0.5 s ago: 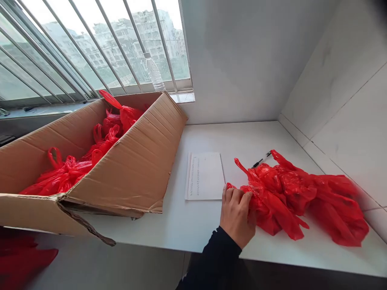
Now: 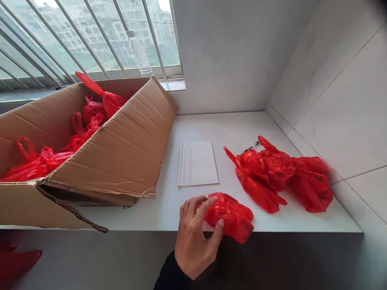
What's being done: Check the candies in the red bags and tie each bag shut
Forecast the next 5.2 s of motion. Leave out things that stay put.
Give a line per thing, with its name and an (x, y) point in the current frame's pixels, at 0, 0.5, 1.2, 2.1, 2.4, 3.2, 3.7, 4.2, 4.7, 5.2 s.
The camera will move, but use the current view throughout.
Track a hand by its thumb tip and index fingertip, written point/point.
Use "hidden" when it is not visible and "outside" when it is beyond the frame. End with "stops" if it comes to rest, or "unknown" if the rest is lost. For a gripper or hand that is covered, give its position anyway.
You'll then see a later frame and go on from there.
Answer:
red plastic bag of candies: (230, 216) (226, 213) (218, 203) (216, 203) (205, 207) (211, 214) (210, 217) (211, 219) (211, 220) (213, 217)
left hand: (215, 219)/(217, 199) (211, 211)/(215, 209) (201, 203)/(198, 190) (183, 208)/(180, 201) (193, 213)/(188, 207) (197, 218)/(193, 225) (186, 222)/(183, 207) (185, 227)/(182, 213) (185, 230)/(182, 216) (192, 228)/(186, 212)

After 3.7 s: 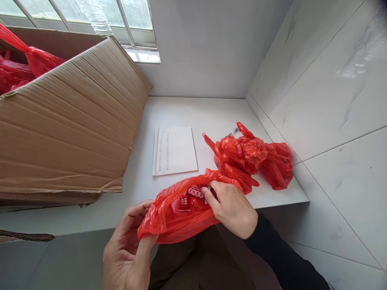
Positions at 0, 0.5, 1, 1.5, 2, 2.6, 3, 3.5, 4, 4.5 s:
red plastic bag of candies: (184, 209) (186, 211) (186, 212) (188, 208) (185, 212) (189, 210) (190, 210) (197, 208) (203, 211) (203, 207)
left hand: (154, 220)/(152, 203) (154, 225)/(152, 209) (154, 228)/(151, 212) (162, 225)/(157, 208) (158, 219)/(157, 208) (161, 221)/(160, 208) (161, 221)/(161, 208) (170, 221)/(168, 208) (178, 227)/(175, 205) (162, 203)/(170, 203)
right hand: (206, 188)/(216, 200) (199, 198)/(197, 204) (197, 202)/(196, 198) (185, 204)/(184, 197) (196, 186)/(192, 195) (200, 210)/(197, 209) (213, 198)/(199, 191) (222, 199)/(212, 193) (228, 204)/(217, 198) (247, 172)/(243, 169)

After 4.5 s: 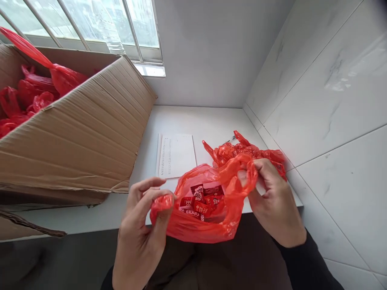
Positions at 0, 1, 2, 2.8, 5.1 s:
red plastic bag of candies: (203, 204) (197, 194) (189, 210) (190, 213) hidden
large cardboard box: (68, 133) (68, 133) (68, 133) (68, 133) outside
left hand: (168, 200)/(174, 200) (179, 159)/(185, 150) (185, 157)/(178, 190) (192, 190)/(195, 163) unknown
right hand: (241, 174)/(238, 172) (208, 153)/(203, 160) (190, 163)/(189, 165) (195, 199)/(194, 165) outside

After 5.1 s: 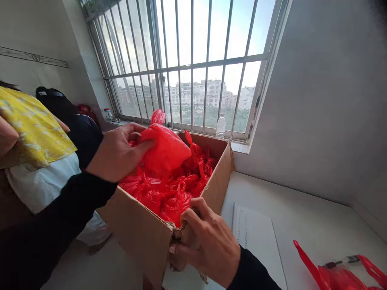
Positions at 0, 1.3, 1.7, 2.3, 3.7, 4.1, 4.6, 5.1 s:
red plastic bag of candies: (163, 149) (199, 165) (206, 162) stops
large cardboard box: (169, 197) (176, 205) stops
left hand: (150, 137)/(151, 136) (211, 170)/(207, 167) (219, 157)/(211, 155) outside outside/(278, 283) outside/(296, 286) outside outside

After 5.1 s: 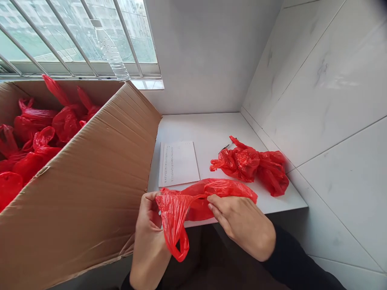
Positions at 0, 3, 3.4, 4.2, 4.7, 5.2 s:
red plastic bag of candies: (197, 203) (191, 222) (192, 220) (201, 218) (207, 216) (206, 208)
left hand: (190, 215)/(167, 201) (175, 221)/(164, 211) (166, 216)/(158, 198) (175, 220)/(162, 199) (185, 213)/(183, 197) (184, 200)/(185, 208)
right hand: (216, 206)/(210, 206) (217, 227)/(198, 216) (220, 211)/(210, 207) unknown

